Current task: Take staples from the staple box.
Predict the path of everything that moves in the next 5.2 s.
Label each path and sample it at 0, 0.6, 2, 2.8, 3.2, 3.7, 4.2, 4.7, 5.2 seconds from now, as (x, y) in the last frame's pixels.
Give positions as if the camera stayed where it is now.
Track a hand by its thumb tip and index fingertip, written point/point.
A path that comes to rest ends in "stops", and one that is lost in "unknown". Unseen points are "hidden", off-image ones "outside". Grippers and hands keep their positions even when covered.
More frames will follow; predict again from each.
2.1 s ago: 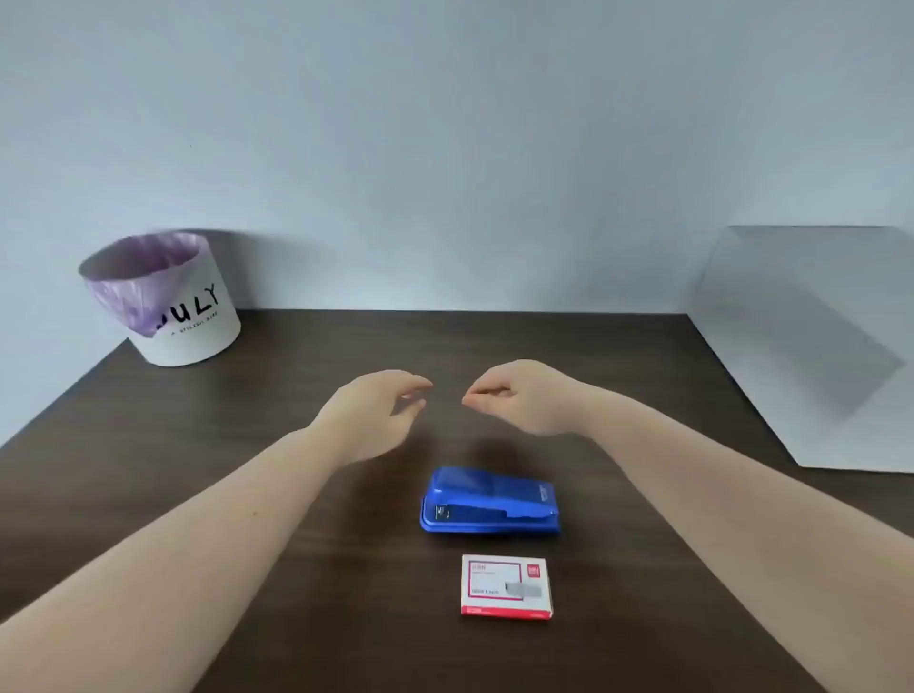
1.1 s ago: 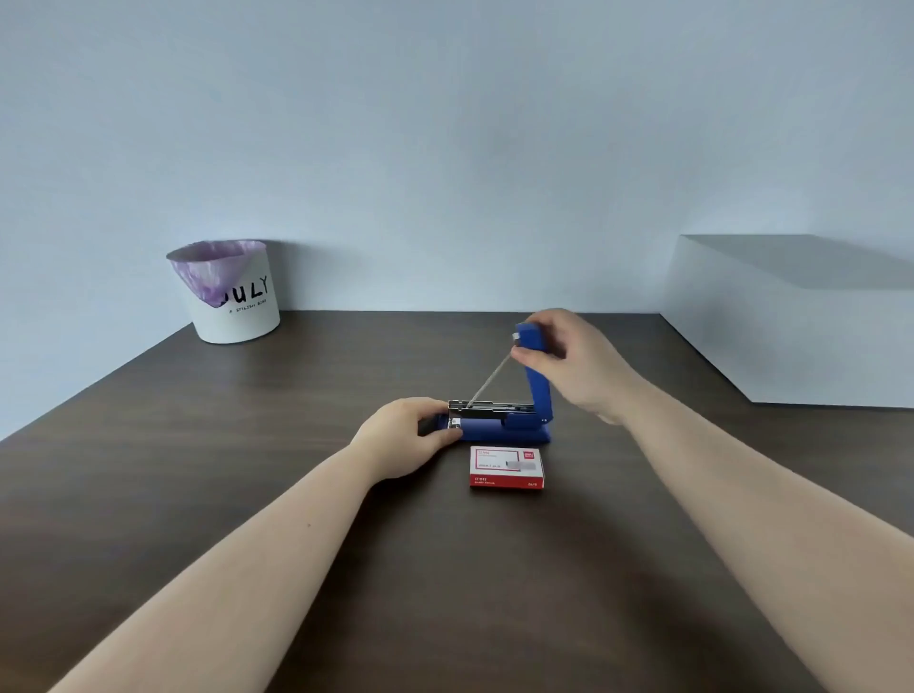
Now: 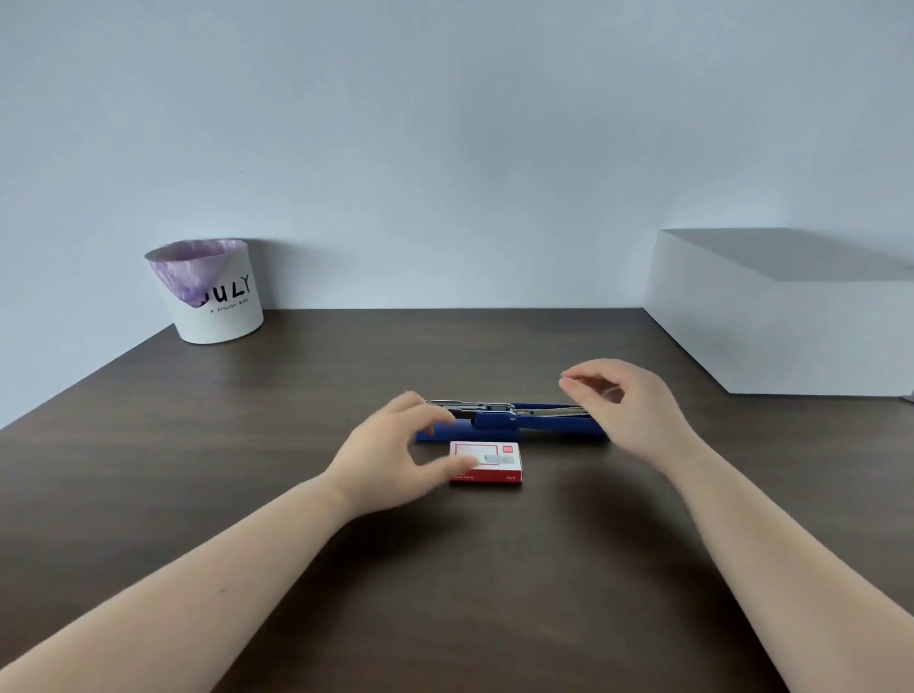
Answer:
red and white staple box: (486, 462) (488, 440) (471, 407) (470, 423) (458, 430) (461, 431) (443, 416) (456, 429) (463, 438)
silver strip of staples: hidden hidden hidden hidden hidden hidden (545, 405) (514, 429) (510, 435)
left hand: (473, 461)/(461, 422) (481, 460)/(472, 420) (465, 422)/(459, 385) (463, 438)/(457, 400) (454, 448)/(447, 408) (453, 449)/(448, 411) (434, 434)/(425, 404) (447, 448)/(439, 410) (448, 466)/(446, 424)
right hand: (566, 382)/(560, 379) (534, 414)/(524, 418) (539, 429)/(530, 417) (506, 455)/(509, 454) (505, 448)/(503, 449) (512, 430)/(490, 433) (545, 393)/(533, 392) (514, 421)/(504, 416) (511, 431)/(500, 423)

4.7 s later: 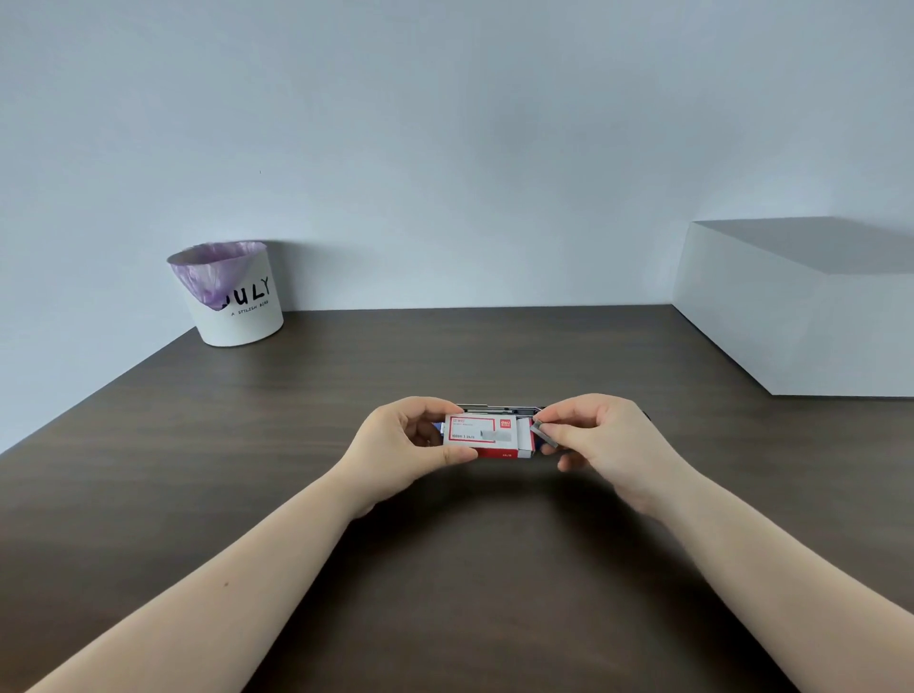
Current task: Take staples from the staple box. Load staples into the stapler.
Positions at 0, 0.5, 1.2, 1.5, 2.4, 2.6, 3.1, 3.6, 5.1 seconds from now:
blue stapler: (514, 410) (514, 410) (514, 410) (514, 410) (489, 428) (488, 428) (489, 426) (479, 427) (489, 425)
red and white staple box: (483, 434) (490, 444) (493, 469) stops
silver strip of staples: (544, 434) (540, 441) (554, 399) (523, 388) (505, 404) (501, 407) hidden hidden hidden
left hand: (474, 455)/(465, 415) (476, 473)/(473, 429) (478, 487)/(476, 447) (476, 486)/(475, 444) (453, 440)/(460, 412) (454, 438)/(460, 417) (454, 438)/(455, 418) stops
right hand: (544, 427)/(534, 422) (541, 437)/(529, 428) (555, 406)/(547, 392) (512, 394)/(511, 381) (501, 412)/(488, 403) (498, 414)/(484, 403) (515, 391)/(511, 402) (489, 406)/(476, 421) (470, 398)/(446, 348)

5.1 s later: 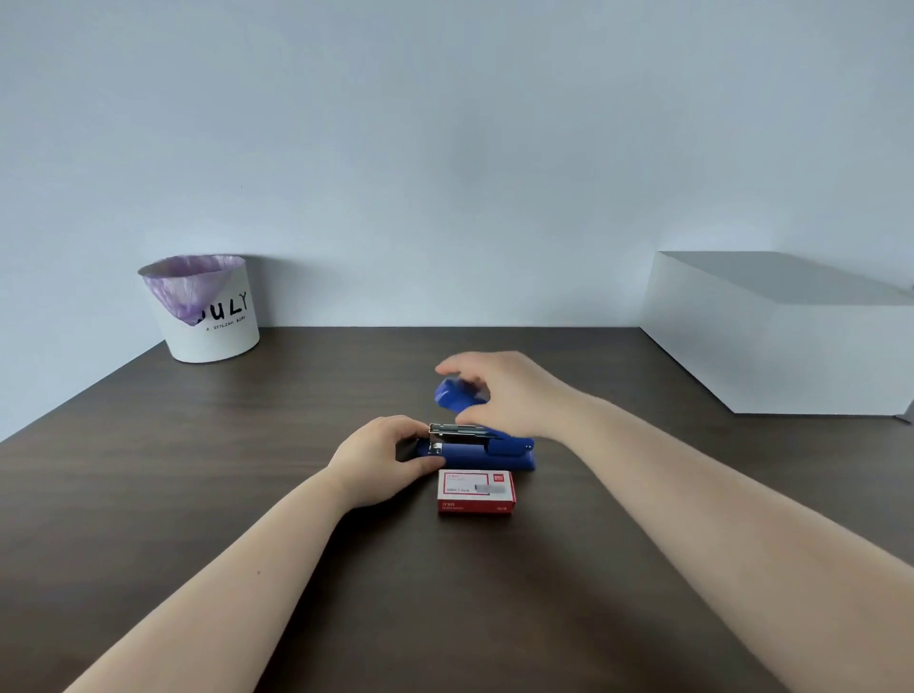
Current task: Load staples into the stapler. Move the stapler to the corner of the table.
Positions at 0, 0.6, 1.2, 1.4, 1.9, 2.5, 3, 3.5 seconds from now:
blue stapler: (478, 443) (464, 432) (572, 360) (605, 343) (635, 327) (635, 325) (650, 332) (650, 332)
left hand: (441, 458)/(437, 438) (401, 409)/(406, 416) (487, 360)/(483, 374) (501, 353)/(497, 366) (520, 348)/(514, 359) (517, 350)/(513, 359) (507, 363)/(503, 374) (449, 425)/(445, 441)
right hand: (460, 417)/(436, 368) (472, 428)/(466, 413) (584, 360)/(593, 358) (615, 340)/(627, 341) (642, 328)/(649, 326) (650, 334)/(653, 322) (595, 357)/(611, 370) (580, 438)/(610, 459)

